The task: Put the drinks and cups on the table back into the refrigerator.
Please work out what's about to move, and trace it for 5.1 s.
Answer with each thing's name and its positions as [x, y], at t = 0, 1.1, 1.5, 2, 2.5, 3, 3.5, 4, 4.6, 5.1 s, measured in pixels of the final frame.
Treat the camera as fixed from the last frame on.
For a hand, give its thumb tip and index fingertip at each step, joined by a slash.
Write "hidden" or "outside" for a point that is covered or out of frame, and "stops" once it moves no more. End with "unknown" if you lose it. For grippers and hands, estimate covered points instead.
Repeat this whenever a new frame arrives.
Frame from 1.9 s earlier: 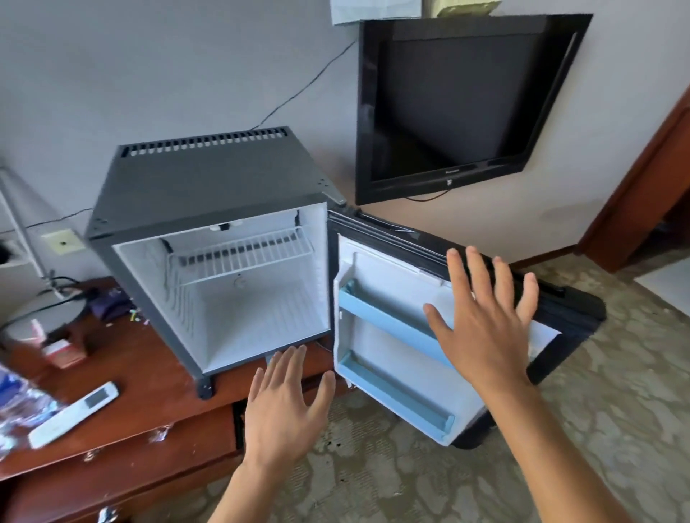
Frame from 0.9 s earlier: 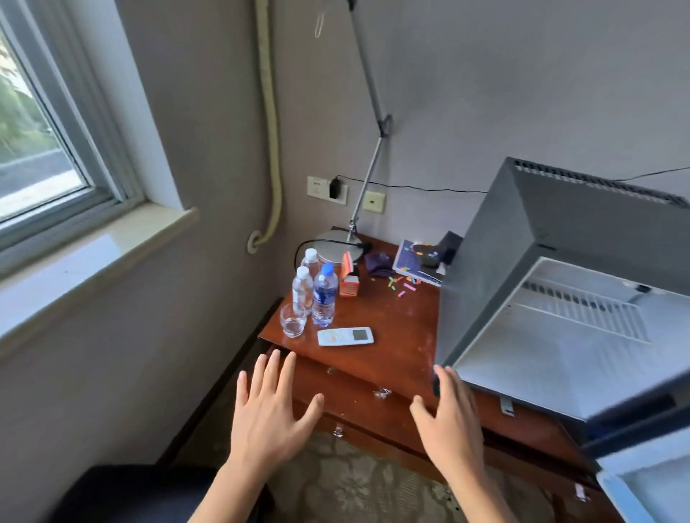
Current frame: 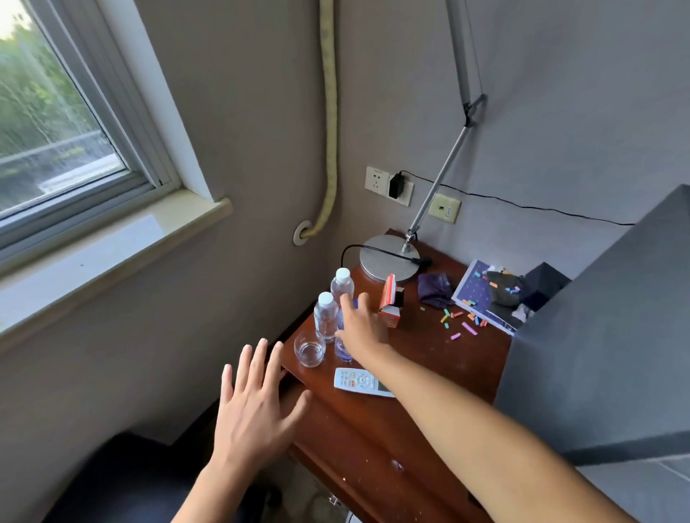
blue-capped water bottle: [344, 336] outside outside outside [602, 418] [602, 424] stops
white-capped clear bottle: [326, 317] [326, 317] [326, 317] [326, 317] [326, 317] [326, 317] [326, 317] [323, 321] [361, 329] outside
left hand: [307, 391]/[277, 345] outside outside outside outside outside [354, 510]/[332, 433] [216, 476]/[197, 415] [290, 450]/[285, 373] outside
right hand: [337, 332]/[346, 302] outside outside outside [557, 419]/[575, 413] [544, 462]/[583, 450] [362, 477]/[367, 428] [306, 316]/[312, 291] [360, 333]/[360, 331] outside

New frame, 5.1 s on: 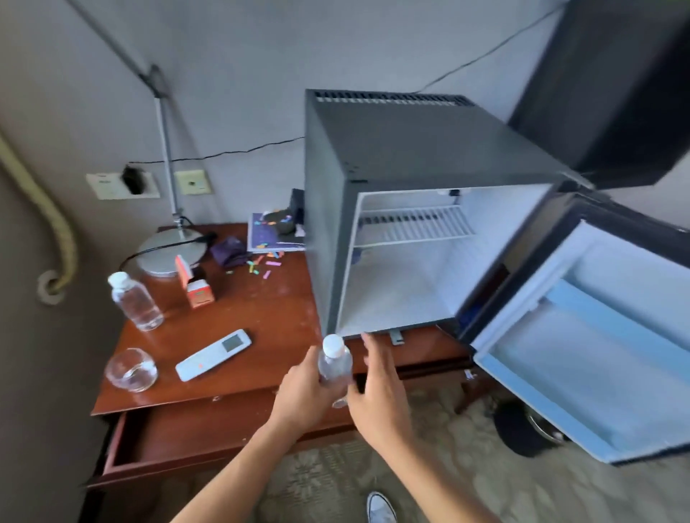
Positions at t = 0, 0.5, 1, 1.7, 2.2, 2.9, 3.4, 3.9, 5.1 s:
white-capped clear bottle: [335, 369] [472, 363] [529, 377] [549, 378] stops
white-capped clear bottle: [136, 302] [136, 302] [136, 302] [136, 302] [136, 302] [122, 309] [184, 315] [397, 391] [655, 295]
left hand: [350, 379]/[332, 363] [511, 378]/[487, 358] [522, 387]/[496, 345] [437, 377]/[409, 339] [269, 415]/[223, 397] [88, 452]/[28, 441] [200, 342]/[160, 311] [400, 438]/[397, 381] [501, 380]/[485, 319]
right hand: [352, 383]/[360, 333] [487, 384]/[499, 349] [546, 410]/[560, 381] [441, 378]/[439, 350] [274, 406]/[254, 373] [112, 300]/[110, 300] [194, 314]/[181, 301] [406, 422]/[413, 378] [639, 318]/[664, 289]

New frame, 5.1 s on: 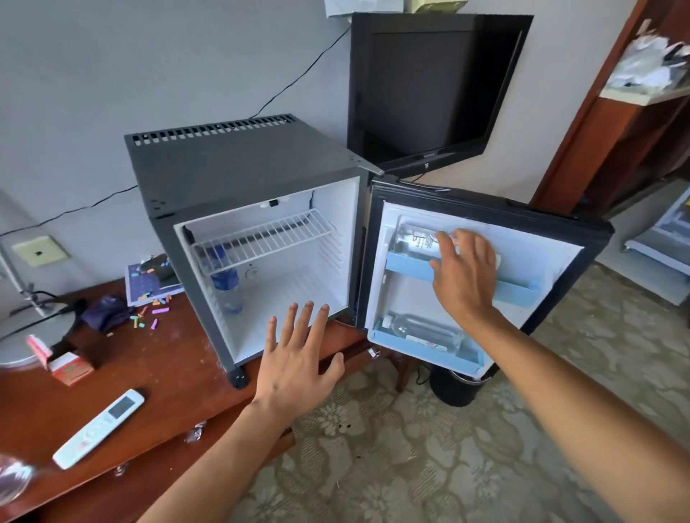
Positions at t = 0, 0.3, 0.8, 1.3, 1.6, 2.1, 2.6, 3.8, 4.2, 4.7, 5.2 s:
white round cup lid: hidden hidden hidden hidden hidden hidden outside outside outside outside [87, 455]
left hand: [340, 351]/[323, 304] [304, 402]/[278, 355] outside outside outside outside outside outside outside outside [56, 484]/outside
right hand: [441, 266]/[447, 239] [376, 316]/[381, 282] outside/[129, 481] outside outside outside outside outside outside outside [104, 449]/[103, 446]

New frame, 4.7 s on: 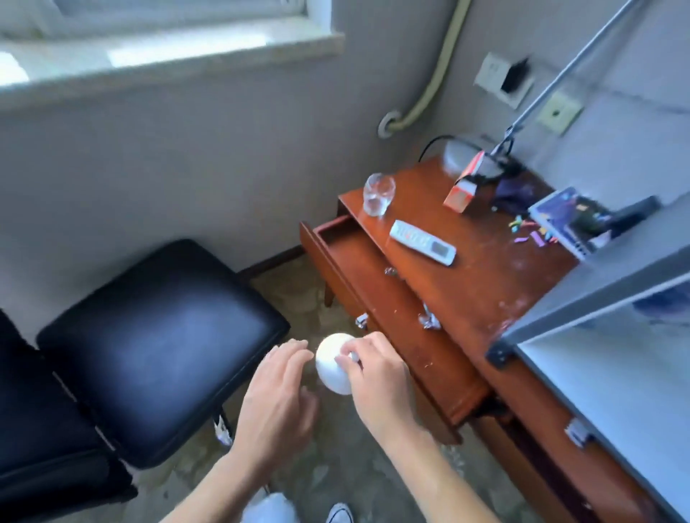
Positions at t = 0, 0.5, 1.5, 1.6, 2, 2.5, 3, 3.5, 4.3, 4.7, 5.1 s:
clear drinking glass: [378, 195] [378, 195] [402, 228] [417, 260] [546, 390] [654, 373] [667, 370] [670, 371] [663, 374] [669, 376] [668, 378]
white round cup lid: [339, 363] [433, 249] [470, 242] [481, 271] [620, 446] outside outside outside outside outside outside
left hand: [306, 391]/[309, 360] [396, 232]/[375, 194] [418, 235]/[414, 200] [437, 272]/[432, 234] [591, 437]/[574, 376] [686, 408]/[668, 351] outside/[672, 343] [670, 394]/[668, 345] [664, 393]/[669, 356] [675, 398]/[675, 355] [672, 394]/[653, 363]
right hand: [343, 361]/[346, 359] [431, 254]/[433, 251] [473, 252]/[470, 253] [481, 279]/[478, 282] [605, 449]/[625, 451] [684, 481]/outside outside outside outside outside outside

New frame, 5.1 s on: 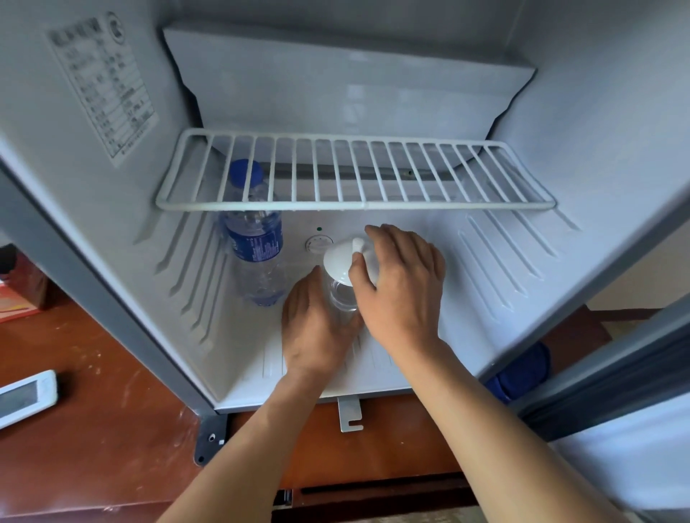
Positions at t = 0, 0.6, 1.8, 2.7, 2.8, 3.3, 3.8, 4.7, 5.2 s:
left hand: [358, 302]/[332, 284] [347, 387]/[295, 316] unknown
right hand: [364, 253]/[373, 232] [363, 354]/[390, 291] unknown

